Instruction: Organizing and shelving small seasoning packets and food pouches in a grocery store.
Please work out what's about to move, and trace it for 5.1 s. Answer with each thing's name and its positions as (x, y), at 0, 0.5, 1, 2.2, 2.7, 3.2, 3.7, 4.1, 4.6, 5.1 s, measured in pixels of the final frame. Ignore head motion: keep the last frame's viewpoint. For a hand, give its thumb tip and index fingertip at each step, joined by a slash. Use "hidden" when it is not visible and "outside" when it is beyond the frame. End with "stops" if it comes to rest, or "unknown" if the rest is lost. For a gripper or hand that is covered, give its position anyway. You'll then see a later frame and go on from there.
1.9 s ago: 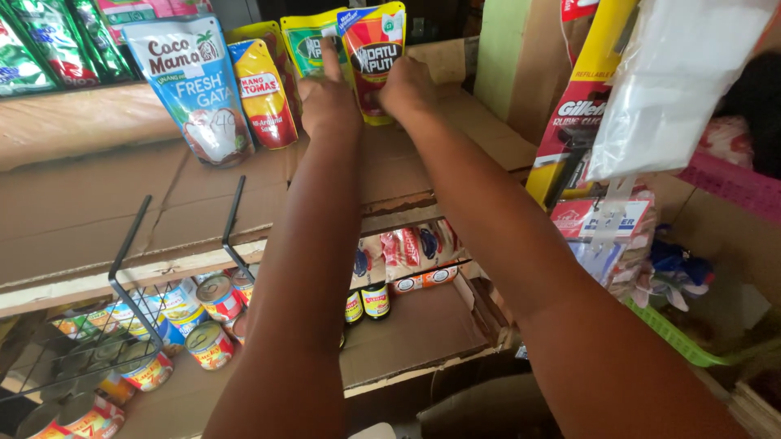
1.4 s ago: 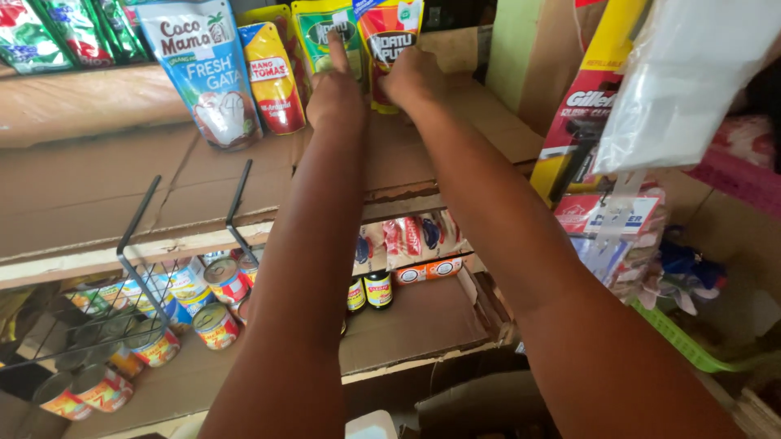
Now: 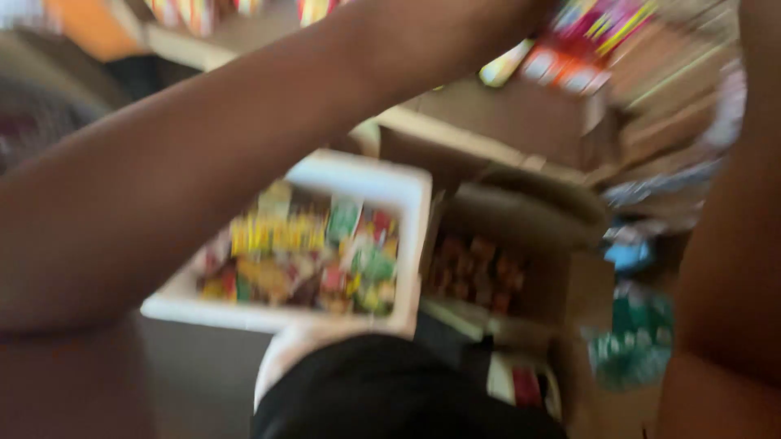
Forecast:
strip of yellow Magic Sarap sachets: (278, 234) (278, 234) (305, 292) (303, 311) (343, 330) (354, 329) (351, 329) (352, 294) (334, 296) (287, 269)
yellow packaging band: hidden hidden hidden (334, 298) (365, 307) (365, 318) (364, 327) (359, 294) (358, 299) (344, 286)

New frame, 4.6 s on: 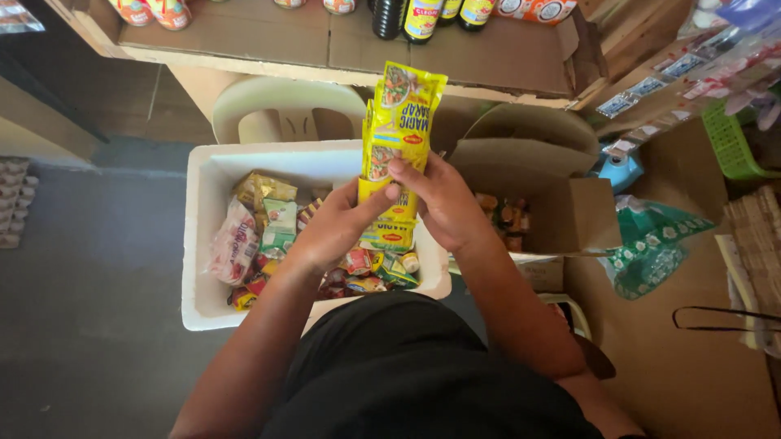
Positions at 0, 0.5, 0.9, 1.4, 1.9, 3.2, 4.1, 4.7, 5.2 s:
strip of yellow Magic Sarap sachets: (398, 152) (347, 137) (354, 119) (357, 165) (364, 132) (359, 150) (332, 136) (336, 144) (336, 142)
yellow packaging band: (388, 201) (370, 194) (377, 189) (366, 211) (378, 196) (374, 194) (375, 178) (367, 171) (345, 148)
left hand: (392, 189)/(404, 182) (352, 157)/(366, 149) (367, 170)/(372, 149) (350, 145)/(359, 97) (396, 143)/(330, 56) (350, 108)/(306, 50) (371, 167)/(365, 119) (341, 153)/(375, 127) (317, 132)/(352, 114)
right hand: (399, 165)/(387, 150) (386, 207)/(403, 161) (385, 194)/(393, 168) (384, 210)/(368, 194) (363, 206)/(379, 150) (351, 226)/(376, 162) (371, 216)/(397, 161) (366, 198)/(389, 160) (372, 206)/(395, 170)

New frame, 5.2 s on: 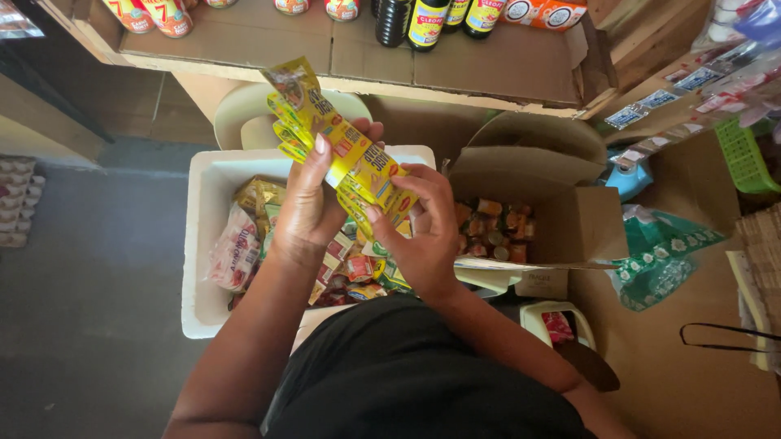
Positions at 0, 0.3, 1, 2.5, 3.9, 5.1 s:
strip of yellow Magic Sarap sachets: (337, 149) (334, 146) (337, 160) (362, 187) (371, 211) (361, 170)
left hand: (317, 140)/(354, 120) (317, 132)/(342, 117) (322, 126)/(339, 126) (329, 122)/(327, 105) (298, 162)/(289, 164) (373, 159)/(374, 130)
right hand: (372, 214)/(397, 179) (358, 229)/(403, 158) (358, 233)/(362, 169) (374, 233)/(391, 185) (387, 235)/(384, 200) (382, 200)/(379, 172)

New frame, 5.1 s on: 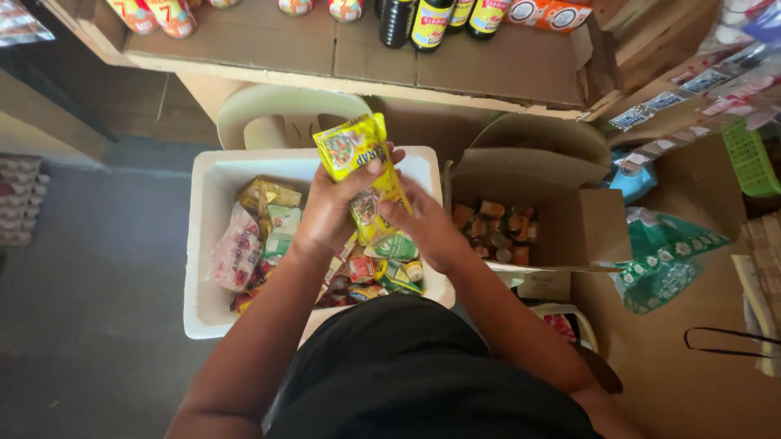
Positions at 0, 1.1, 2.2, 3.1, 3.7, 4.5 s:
strip of yellow Magic Sarap sachets: (364, 174) (362, 191) (376, 173) (397, 169) (389, 150) (379, 245)
left hand: (375, 164)/(377, 134) (346, 156)/(345, 90) (351, 146)/(351, 119) (354, 188)/(357, 153) (388, 168)/(392, 145) (397, 223)/(400, 212)
right hand: (384, 205)/(382, 176) (382, 197)/(366, 199) (412, 178)/(416, 173) (424, 142)/(420, 134) (415, 158)/(411, 149) (404, 222)/(402, 208)

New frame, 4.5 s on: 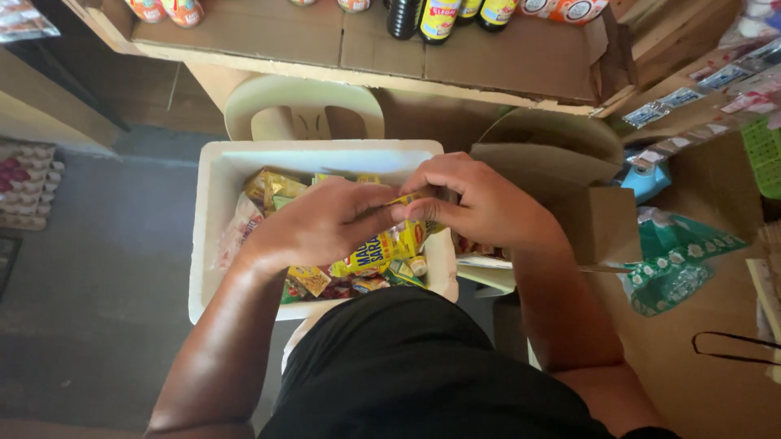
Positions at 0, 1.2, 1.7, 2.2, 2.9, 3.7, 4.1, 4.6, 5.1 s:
strip of yellow Magic Sarap sachets: (384, 238) (390, 220) (393, 219) (392, 223) (390, 220) (387, 189) (388, 174) (369, 233) (361, 237)
loose yellow Magic Sarap sachets: hidden hidden hidden hidden (436, 211) (421, 179) (458, 150) (424, 226) (403, 208)
left hand: (403, 216)/(407, 204) (402, 237)/(397, 215) (404, 230)/(401, 217) (404, 231)/(400, 221) (403, 248)/(402, 211) (409, 171)/(400, 157) (374, 177)/(376, 171) (383, 219)/(376, 219) (389, 225)/(386, 217)
right hand: (411, 215)/(410, 200) (411, 232)/(419, 209) (413, 223)/(408, 222) (413, 229)/(412, 227) (419, 234)/(417, 228) (392, 207)/(381, 167) (441, 146)/(438, 137) (407, 236)/(399, 219) (382, 234)/(389, 206)

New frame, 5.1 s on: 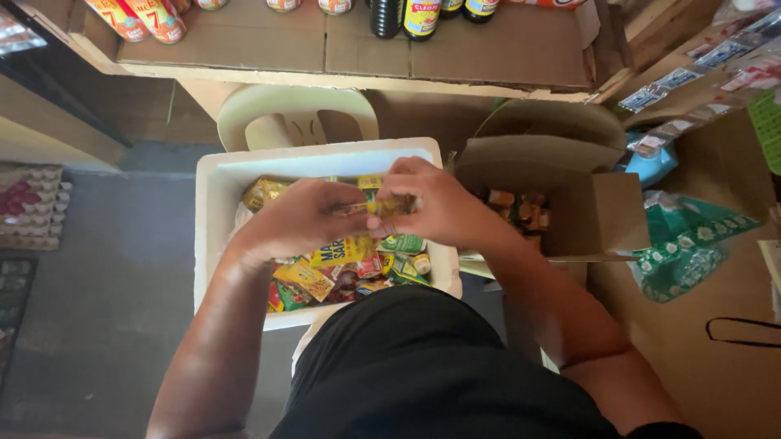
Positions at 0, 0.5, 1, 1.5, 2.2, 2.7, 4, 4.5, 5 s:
strip of yellow Magic Sarap sachets: (351, 238) (368, 242) (367, 249) (375, 263) (369, 250) (356, 260) (209, 197) (215, 209) (229, 203)
loose yellow Magic Sarap sachets: (393, 207) (408, 237) (412, 244) (417, 255) (419, 234) (414, 241) hidden outside outside
left hand: (378, 225)/(377, 217) (387, 256)/(375, 219) (378, 264)/(351, 246) (390, 277)/(369, 261) (384, 252)/(346, 251) (378, 257)/(368, 253) (175, 161)/(219, 163) (186, 178)/(224, 181) (203, 179)/(237, 182)
right hand: (373, 234)/(380, 206) (386, 248)/(386, 226) (393, 261)/(401, 235) (402, 270)/(412, 246) (402, 251)/(400, 234) (395, 259)/(394, 243) unknown

